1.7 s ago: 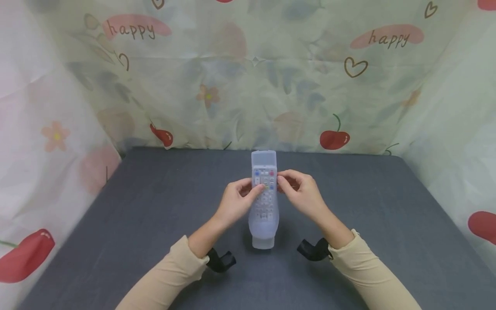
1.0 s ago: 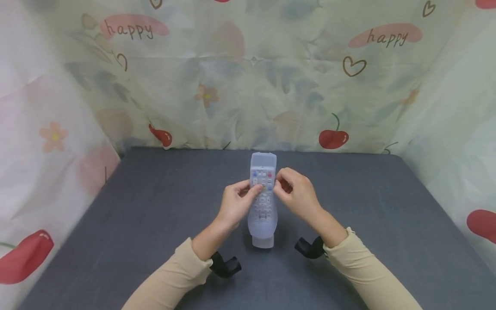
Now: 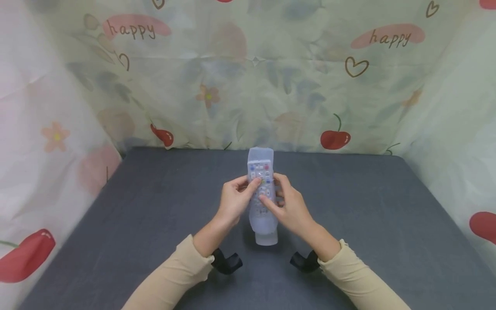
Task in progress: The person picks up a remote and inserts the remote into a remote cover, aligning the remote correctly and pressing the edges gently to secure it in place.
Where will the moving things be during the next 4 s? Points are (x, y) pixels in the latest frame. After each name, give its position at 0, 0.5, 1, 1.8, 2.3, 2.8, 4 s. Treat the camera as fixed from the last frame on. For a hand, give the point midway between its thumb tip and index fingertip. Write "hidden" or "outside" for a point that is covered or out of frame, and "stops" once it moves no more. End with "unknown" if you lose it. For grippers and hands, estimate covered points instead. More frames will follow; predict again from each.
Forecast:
right hand: (265, 185) (271, 183) (270, 185) (272, 182) (273, 181) (268, 183) (277, 183)

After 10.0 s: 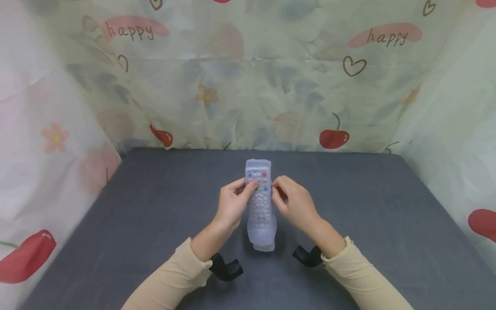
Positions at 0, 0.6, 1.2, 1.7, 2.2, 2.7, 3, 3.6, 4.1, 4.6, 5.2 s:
white remote control: (260, 205) (258, 202) (268, 198) (264, 199) (265, 196) (265, 196) (267, 198) (262, 199) (262, 202) stops
translucent silicone remote cover: (260, 206) (258, 203) (268, 199) (264, 200) (265, 197) (265, 198) (267, 200) (262, 200) (262, 203) stops
right hand: (272, 190) (262, 192) (271, 187) (269, 188) (270, 183) (271, 182) (270, 184) (268, 185) (273, 179) (277, 185) (274, 188)

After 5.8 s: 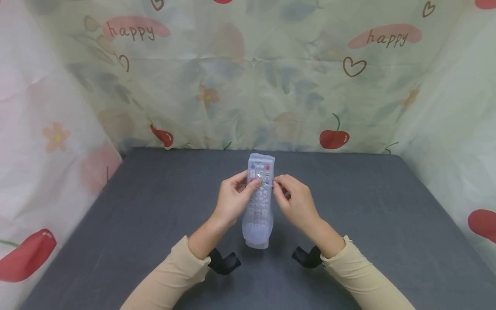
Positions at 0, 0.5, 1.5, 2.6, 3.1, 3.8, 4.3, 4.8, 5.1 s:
right hand: (272, 185) (261, 183) (264, 187) (268, 184) (262, 188) (272, 184) (271, 187) (270, 189) (265, 184)

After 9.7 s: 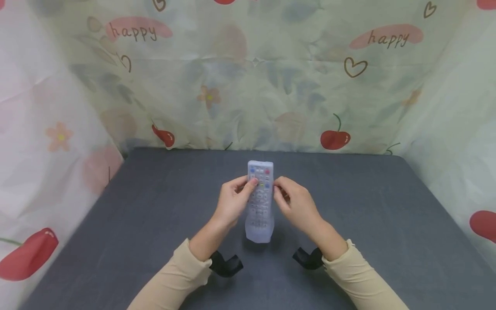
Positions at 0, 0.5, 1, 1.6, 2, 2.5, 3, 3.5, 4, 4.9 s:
white remote control: (260, 201) (260, 199) (258, 197) (264, 200) (265, 202) (264, 201) (266, 201) (263, 201) (268, 195) (271, 213)
translucent silicone remote cover: (260, 202) (260, 200) (258, 197) (264, 202) (265, 204) (264, 203) (266, 203) (263, 203) (268, 197) (271, 214)
left hand: (258, 177) (256, 174) (255, 172) (256, 174) (254, 178) (255, 180) (260, 178) (259, 178) (262, 176) (259, 192)
right hand: (272, 189) (273, 190) (266, 184) (268, 187) (268, 189) (268, 188) (268, 188) (265, 192) (268, 201) (273, 199)

